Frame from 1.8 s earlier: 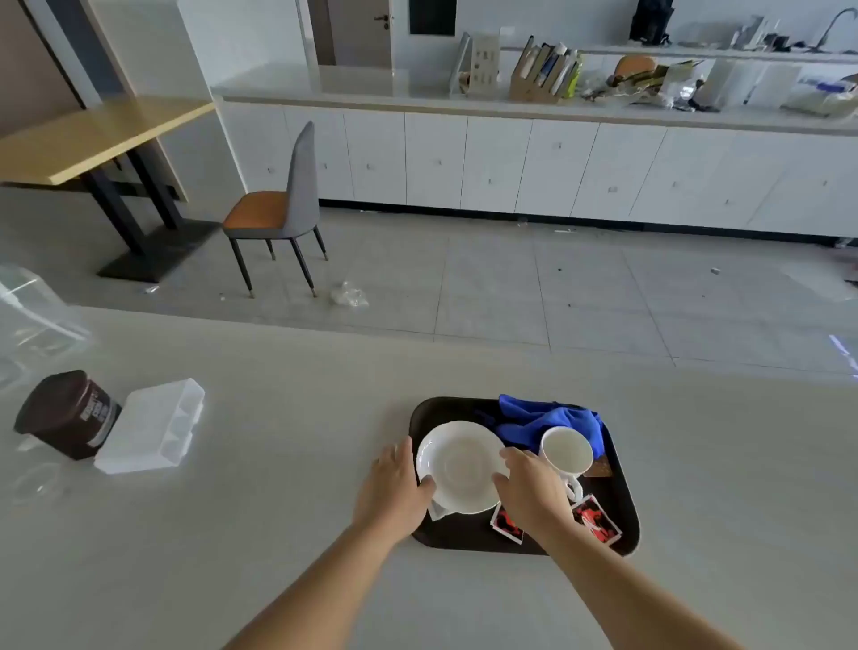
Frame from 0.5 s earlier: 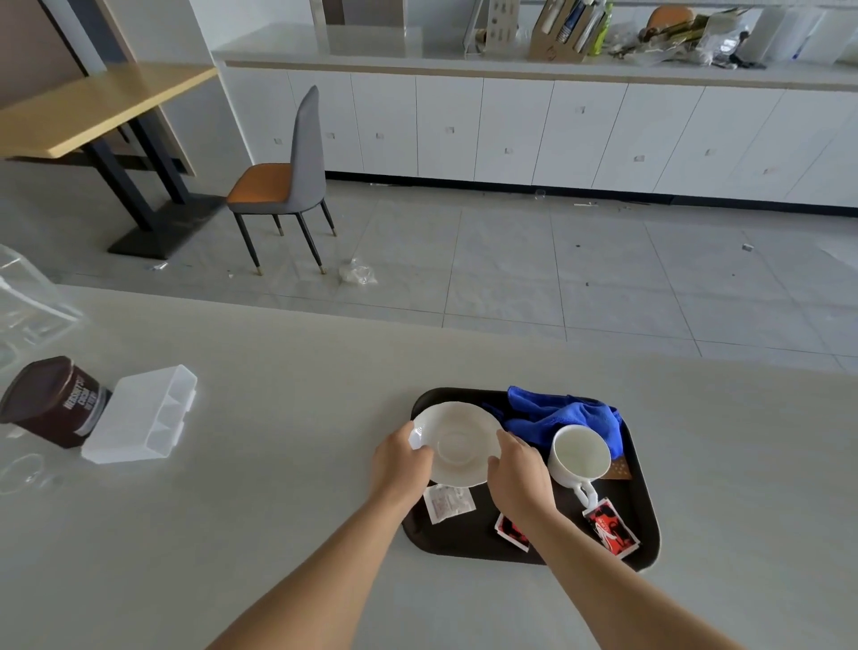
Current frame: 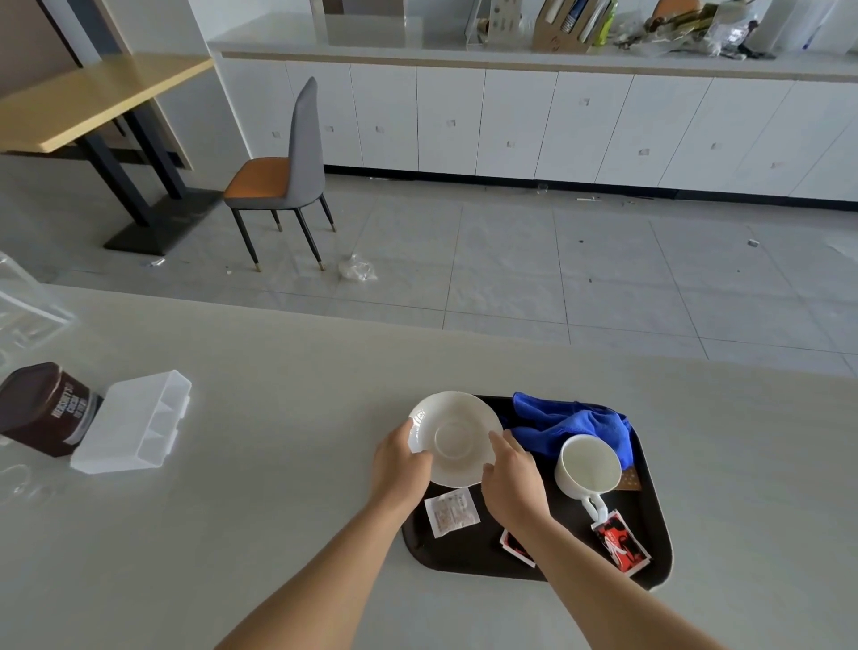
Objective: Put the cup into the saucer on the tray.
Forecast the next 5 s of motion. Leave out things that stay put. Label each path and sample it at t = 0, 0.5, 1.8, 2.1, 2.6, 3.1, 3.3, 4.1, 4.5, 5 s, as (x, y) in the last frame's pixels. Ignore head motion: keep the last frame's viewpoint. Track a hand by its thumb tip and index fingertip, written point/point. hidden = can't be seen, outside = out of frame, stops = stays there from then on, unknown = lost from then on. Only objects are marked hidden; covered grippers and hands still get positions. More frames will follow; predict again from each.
white cup: (589, 470) (589, 470) (589, 470) (588, 469) (589, 468) (559, 439) (513, 421) (465, 424) stops
left hand: (422, 459)/(429, 422) (425, 459)/(415, 416) (447, 517)/(411, 468) (454, 531)/(411, 485) (448, 533)/(411, 491) (442, 532)/(406, 484) stops
right hand: (491, 462)/(490, 428) (494, 472)/(494, 438) (601, 512)/(620, 496) (590, 499)/(601, 514) (594, 500)/(592, 517) (572, 469)/(566, 483) (527, 449)/(525, 468) (465, 448)/(471, 469) (452, 451)/(462, 463) (449, 459)/(452, 469)

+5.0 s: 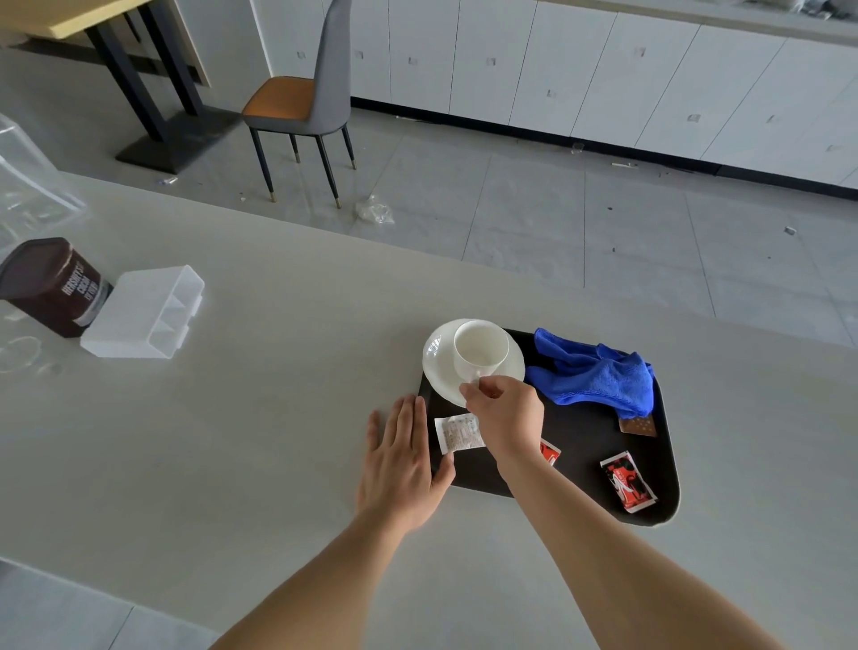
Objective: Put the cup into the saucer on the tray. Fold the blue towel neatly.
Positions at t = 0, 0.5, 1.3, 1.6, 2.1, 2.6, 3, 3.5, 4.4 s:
blue towel: (594, 374) (594, 374) (594, 365) (697, 379) outside outside outside outside outside
left hand: (446, 450)/(414, 401) (446, 445)/(413, 398) (451, 431)/(416, 395) (476, 442)/(468, 407) (788, 467)/(793, 479) (774, 466)/(788, 485) (736, 530)/(736, 551) (821, 516)/(815, 478) (726, 576)/(754, 552)
right hand: (466, 381)/(468, 391) (589, 396)/(588, 379) (601, 380)/(606, 368) (672, 391)/(683, 384) outside/(849, 509) outside outside outside outside

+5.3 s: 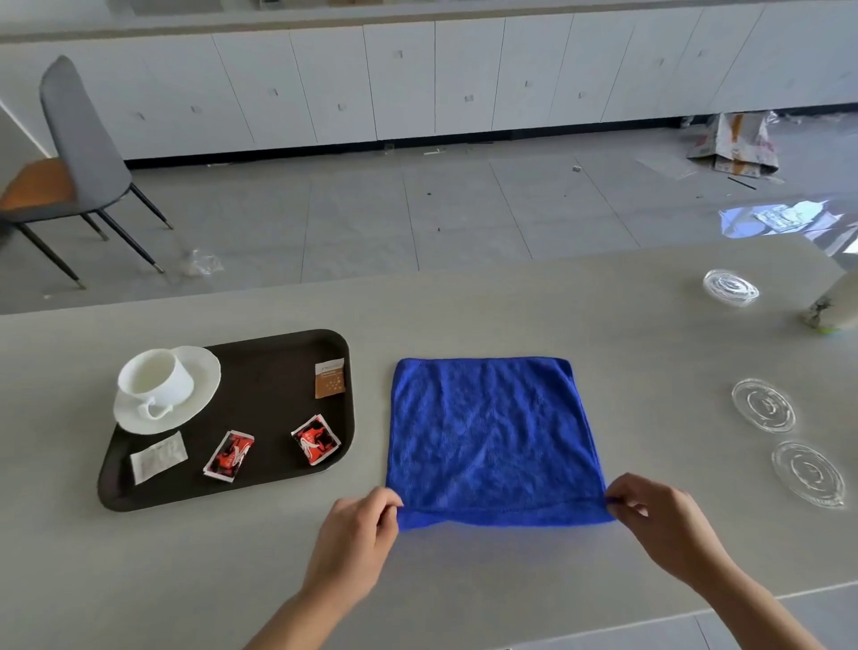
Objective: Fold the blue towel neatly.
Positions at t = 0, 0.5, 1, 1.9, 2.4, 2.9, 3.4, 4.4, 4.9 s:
blue towel: (492, 441) (488, 428) (487, 409) (479, 407) (482, 404) (480, 405) (482, 406) (523, 398) (525, 381)
left hand: (390, 512)/(396, 513) (389, 419)/(393, 408) (395, 359)/(398, 354) (406, 373)/(398, 354) (447, 429)/(429, 390) (422, 444)/(394, 411) (397, 439)/(395, 440) (457, 403)/(462, 395) (565, 414)/(575, 403)
right hand: (617, 515)/(611, 510) (601, 436)/(598, 436) (575, 365)/(571, 366) (563, 367)/(569, 359) (491, 436)/(510, 396) (527, 414)/(551, 372) (492, 406)/(511, 363) (444, 376)/(460, 375) (547, 363)/(561, 375)

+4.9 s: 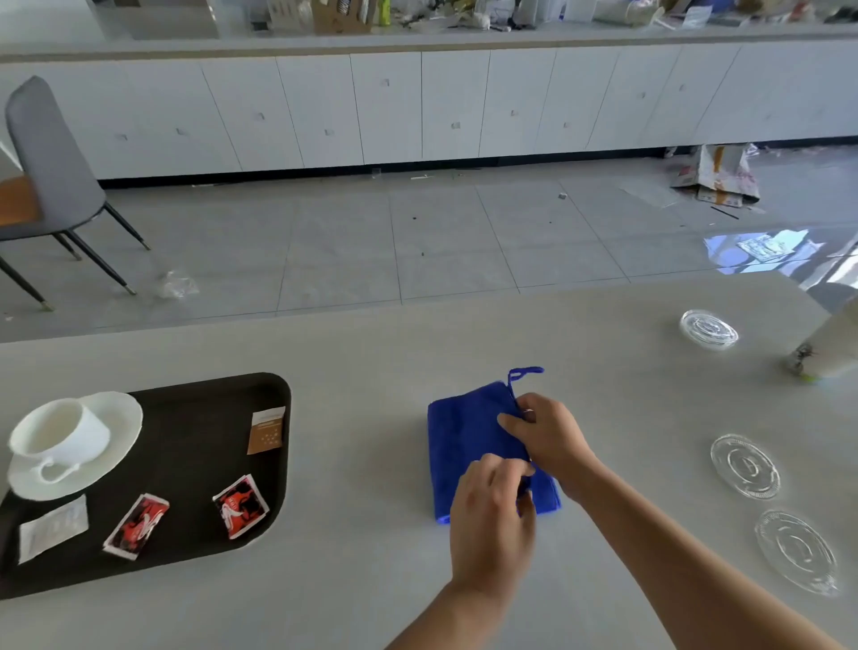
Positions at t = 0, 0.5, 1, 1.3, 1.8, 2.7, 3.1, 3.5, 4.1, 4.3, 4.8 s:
blue towel: (479, 442) (489, 452) (497, 457) (496, 459) (491, 460) (484, 506) (483, 509) (482, 495) (483, 474) (484, 472) (495, 470)
left hand: (519, 486)/(530, 474) (532, 506)/(540, 498) (492, 483)/(454, 429) (488, 465)/(452, 410) (459, 494)/(429, 456) (432, 542)/(441, 530) (425, 564)/(436, 524) (429, 530)/(435, 507) (433, 449)/(429, 468) (433, 439)/(425, 460) (470, 471)/(463, 447)
right hand: (506, 419)/(521, 432) (532, 441)/(534, 417) (527, 449)/(541, 415) (524, 482)/(531, 435) (540, 492)/(560, 469) (546, 548)/(529, 528) (542, 560)/(526, 530) (535, 526)/(528, 517) (533, 475)/(544, 493) (542, 477)/(549, 492) (542, 466)/(543, 485)

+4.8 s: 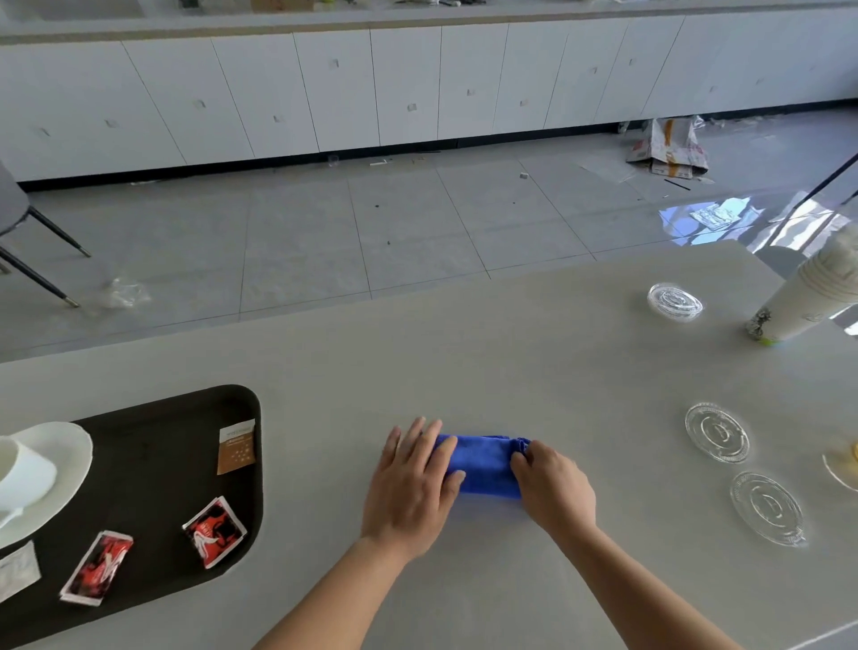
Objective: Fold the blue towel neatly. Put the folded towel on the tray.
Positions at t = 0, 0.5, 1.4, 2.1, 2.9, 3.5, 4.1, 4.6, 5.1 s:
blue towel: (480, 464) (470, 465) (459, 465) (461, 472) (222, 554) (16, 623) outside outside outside
white sachet: (17, 571) (17, 571) (17, 571) (17, 571) (17, 571) (17, 571) (5, 576) outside (133, 534)
red and black sachet: (97, 567) (97, 567) (97, 567) (97, 567) (97, 567) (97, 567) (97, 567) (77, 559) (132, 558)
left hand: (455, 468)/(446, 443) (455, 478)/(442, 438) (454, 466)/(435, 424) (434, 473)/(413, 423) (185, 551)/(173, 541) outside outside outside outside
right hand: (527, 454)/(529, 473) (482, 481)/(496, 428) (473, 469)/(474, 426) (478, 476)/(491, 456) (255, 540)/(256, 528) (52, 599)/(53, 582) (58, 527)/(53, 551) outside (135, 563)/(129, 525)

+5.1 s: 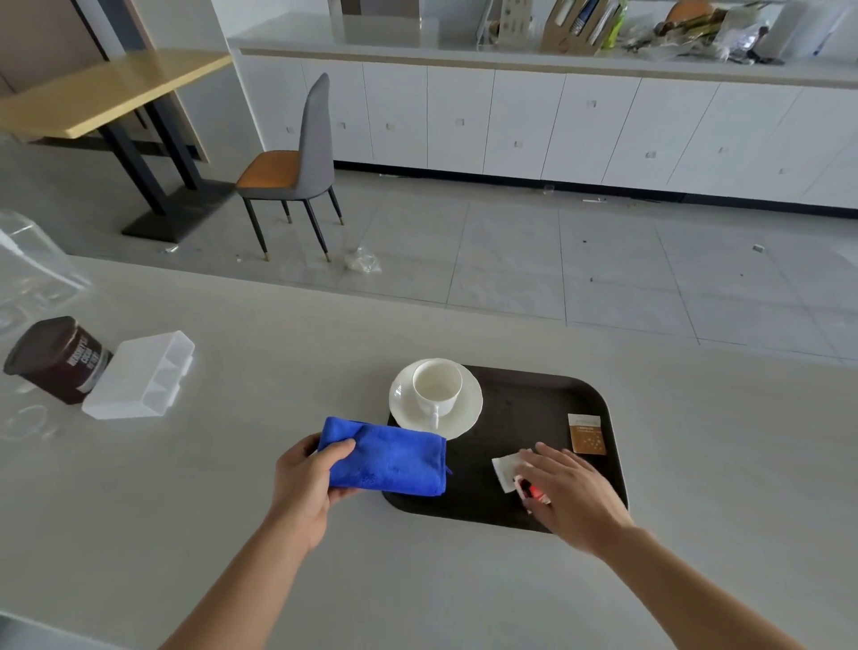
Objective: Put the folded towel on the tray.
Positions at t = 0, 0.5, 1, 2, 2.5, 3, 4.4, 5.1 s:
blue towel: (385, 457) (434, 461) (440, 456) (480, 459) (454, 481) (448, 479) (448, 477) (440, 471)
white sachet: (508, 470) (533, 460) (555, 459) stops
red and black sachet: (534, 492) (558, 489) (585, 486) stops
brown sugar sachet: (586, 434) (586, 434) (583, 435) (584, 451) stops
left hand: (352, 443)/(354, 438) (402, 446)/(403, 440) (409, 442)/(410, 435) (446, 447)/(449, 438) (398, 469)/(400, 439) (393, 474)/(394, 467) (423, 494)/(410, 461) (473, 510)/(479, 482)
right hand: (524, 496)/(513, 463) (536, 486)/(520, 453) (570, 466)/(571, 432) (523, 441)/(521, 435) (482, 481)/(497, 451) (483, 480)/(489, 468) (478, 483)/(476, 448) (570, 489)/(568, 464)

